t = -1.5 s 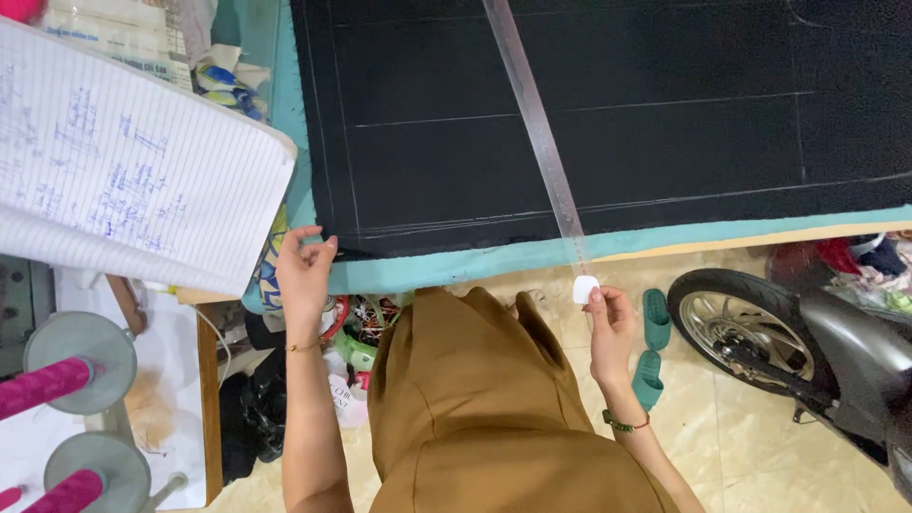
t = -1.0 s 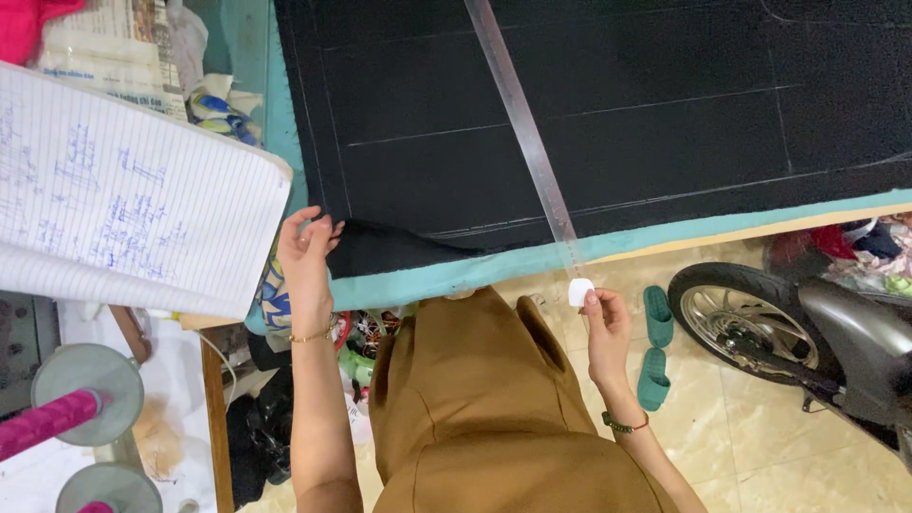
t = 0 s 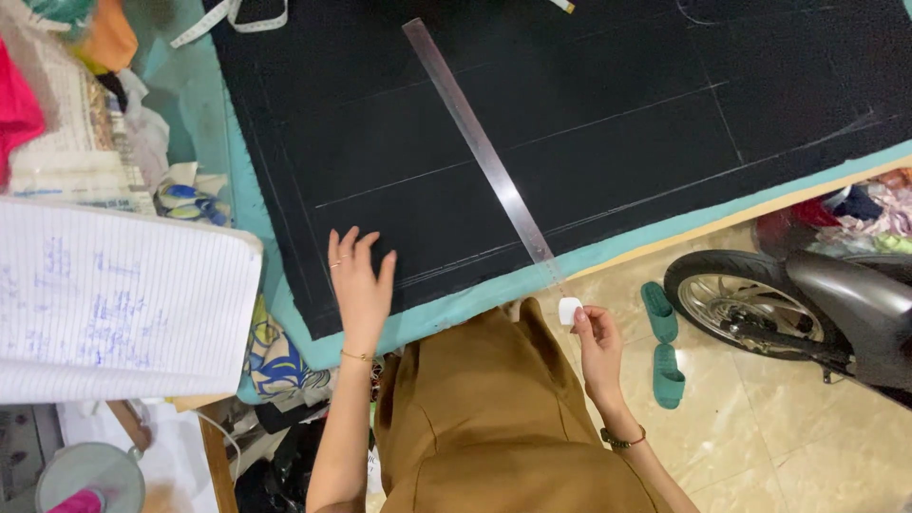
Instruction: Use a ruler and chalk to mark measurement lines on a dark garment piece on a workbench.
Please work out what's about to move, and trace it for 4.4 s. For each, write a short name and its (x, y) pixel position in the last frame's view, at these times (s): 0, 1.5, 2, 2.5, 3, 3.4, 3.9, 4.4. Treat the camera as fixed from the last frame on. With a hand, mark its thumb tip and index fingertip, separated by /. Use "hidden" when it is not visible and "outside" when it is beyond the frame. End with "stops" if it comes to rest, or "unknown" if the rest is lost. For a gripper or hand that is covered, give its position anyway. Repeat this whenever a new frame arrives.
clear plastic ruler: (499, 177) (578, 50) (565, 23) (583, 42) (594, 39) (585, 28) (579, 37) (582, 53)
white tailor's chalk: (569, 311) (664, 144) (656, 120) (678, 136) (681, 140) (664, 134) (669, 136) (677, 158)
left hand: (389, 255)/(375, 239) (474, 170)/(432, 149) (429, 187)/(382, 180) (422, 184)/(373, 182) (507, 130)/(464, 109) (508, 128)/(467, 105) stops
right hand: (580, 314)/(575, 314) (678, 140)/(669, 148) (669, 116)/(660, 122) (691, 133)/(684, 139) (695, 137)/(687, 143) (677, 131)/(669, 137) (681, 134)/(675, 138) (689, 157)/(682, 162)

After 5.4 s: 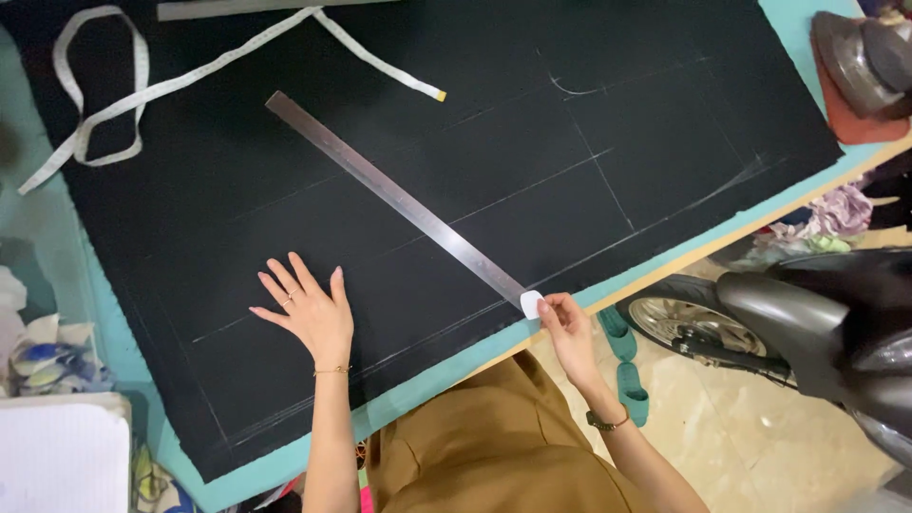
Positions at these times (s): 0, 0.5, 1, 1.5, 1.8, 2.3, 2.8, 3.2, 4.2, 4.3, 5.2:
clear plastic ruler: (425, 221) (417, 220) (447, 215) (515, 193) (540, 175) (575, 179) (573, 175) (576, 178) (646, 228) (667, 244) (750, 252)
white tailor's chalk: (532, 304) (530, 295) (547, 300) (605, 280) (650, 263) (686, 240) (680, 237) (680, 237) (689, 273) (689, 281) (765, 288)
left hand: (337, 272)/(290, 256) (317, 286)/(269, 276) (352, 270)/(306, 253) (484, 229)/(450, 199) (535, 196)/(505, 172) (567, 185)/(570, 179) (590, 192)/(591, 189) (591, 192)/(593, 189) (617, 201)/(618, 199) (636, 216)/(639, 212) (716, 189)/(716, 141)
right hand: (540, 304)/(537, 307) (539, 296)/(536, 299) (556, 300)/(552, 303) (615, 283)/(610, 285) (659, 264)/(654, 267) (696, 239)/(689, 245) (693, 237)/(685, 242) (693, 238)/(684, 243) (703, 273)/(697, 277) (702, 282)/(698, 285) (779, 291)/(770, 294)

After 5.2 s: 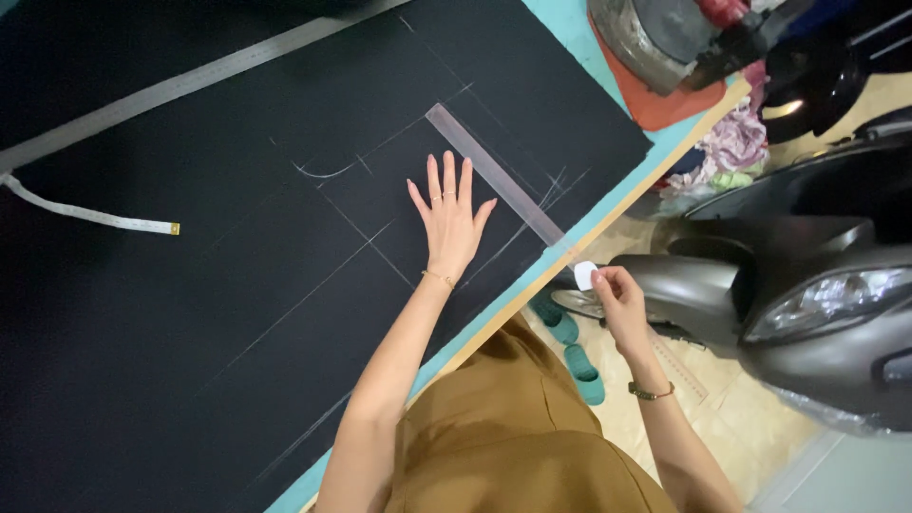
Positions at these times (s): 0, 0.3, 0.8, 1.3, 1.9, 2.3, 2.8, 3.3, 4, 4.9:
white tailor's chalk: (584, 275) (587, 272) (589, 269) (581, 266) (578, 262) (578, 263) (574, 262) (574, 257) (575, 257) (582, 244)
left hand: (492, 202)/(466, 160) (496, 189)/(467, 150) (501, 181)/(473, 143) stops
right hand: (595, 276)/(592, 278) (598, 272)/(594, 276) (601, 267)/(596, 272) (592, 264)/(588, 268) (587, 260)/(582, 263) (589, 260)/(584, 264) (585, 261)/(581, 264) (584, 257)/(579, 260) (584, 256)/(582, 258) (592, 244)/(589, 247)

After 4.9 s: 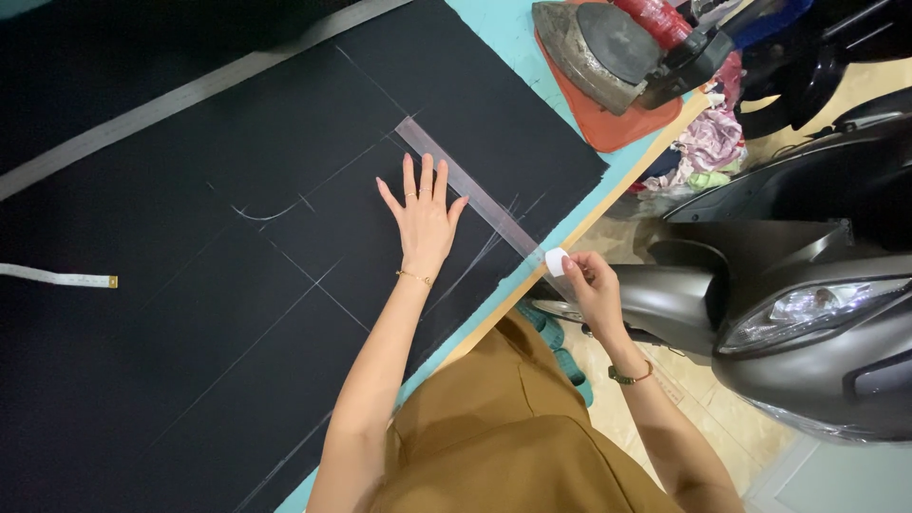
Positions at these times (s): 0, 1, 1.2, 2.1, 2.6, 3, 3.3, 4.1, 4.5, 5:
clear plastic ruler: (530, 251) (529, 251) (529, 250) (533, 255) (521, 268) (522, 272) (519, 275) (516, 267) (523, 261) (521, 256)
white tailor's chalk: (556, 262) (547, 260) (548, 261) (547, 285) (546, 299) (546, 304) (540, 304) (535, 295) (537, 288) (538, 285)
left hand: (465, 198)/(441, 163) (465, 200)/(442, 163) (465, 199)/(442, 163) (466, 201)/(444, 164) (492, 249)/(468, 208) (498, 258)/(475, 217) (497, 262)/(478, 224) (491, 253)/(460, 212) (490, 244)/(459, 202) (488, 239)/(458, 199)
right hand: (566, 262)/(563, 265) (559, 261)/(555, 258) (558, 261)/(555, 260) (556, 282)/(552, 282) (557, 296)/(553, 298) (557, 301)/(551, 303) (552, 302)/(547, 303) (547, 293)/(543, 292) (547, 287)/(543, 287) (547, 282)/(543, 282)

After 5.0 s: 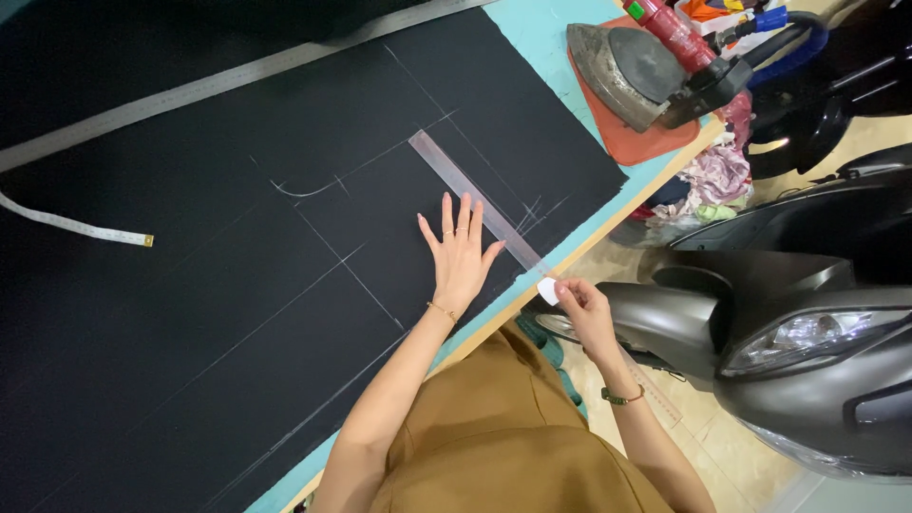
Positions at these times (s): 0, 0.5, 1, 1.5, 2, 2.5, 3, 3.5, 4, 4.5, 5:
white tailor's chalk: (549, 291) (548, 290) (549, 289) (550, 289) (551, 288) (562, 274) (542, 233) (517, 200) (556, 268) (557, 284) (563, 268)
left hand: (503, 242)/(476, 202) (502, 243)/(475, 203) (500, 242)/(471, 204) (492, 240)/(470, 207) (487, 239)/(471, 209) (488, 238)/(472, 208) stops
right hand: (559, 288)/(554, 289) (560, 288)/(555, 288) (561, 287)/(557, 286) (561, 287)/(557, 288) (562, 286)/(559, 288) (572, 272)/(569, 271) (551, 228)/(549, 228) (527, 197)/(526, 199) (566, 262)/(561, 262) (566, 278)/(562, 280) (572, 263)/(567, 264)

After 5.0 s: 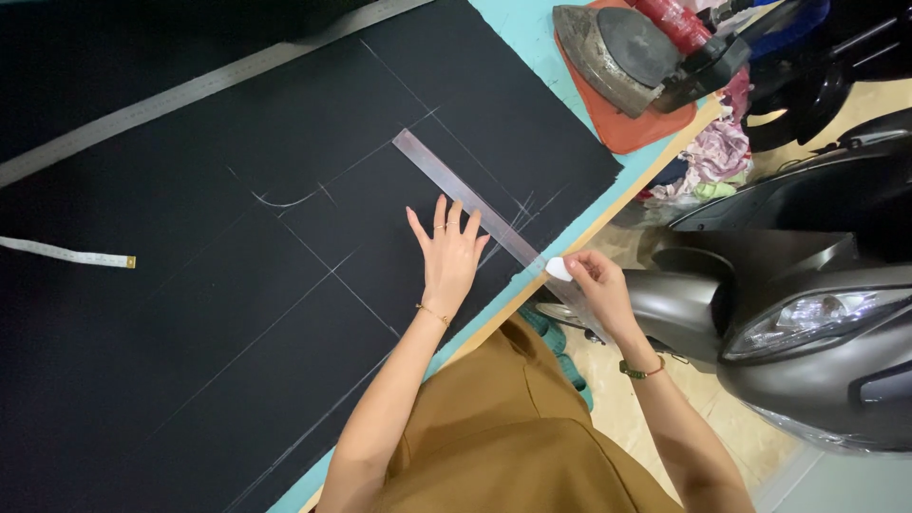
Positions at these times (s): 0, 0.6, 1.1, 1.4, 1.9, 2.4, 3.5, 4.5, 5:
white tailor's chalk: (559, 268) (559, 256) (520, 207) (468, 182) (457, 175) (455, 175) (592, 268) (580, 309) (566, 311)
left hand: (486, 236)/(476, 213) (484, 235)/(475, 207) (482, 239)/(469, 207) (479, 237)/(467, 211) (480, 236)/(469, 215) (480, 236)/(469, 215) (477, 241)/(472, 218) (464, 250)/(464, 214) (465, 251)/(465, 215)
right hand: (568, 263)/(563, 264) (570, 251)/(568, 253) (529, 205)/(527, 205) (477, 176)/(476, 172) (459, 171)/(461, 169) (457, 172)/(459, 168) (601, 263)/(601, 264) (587, 306)/(590, 305) (574, 306)/(575, 307)

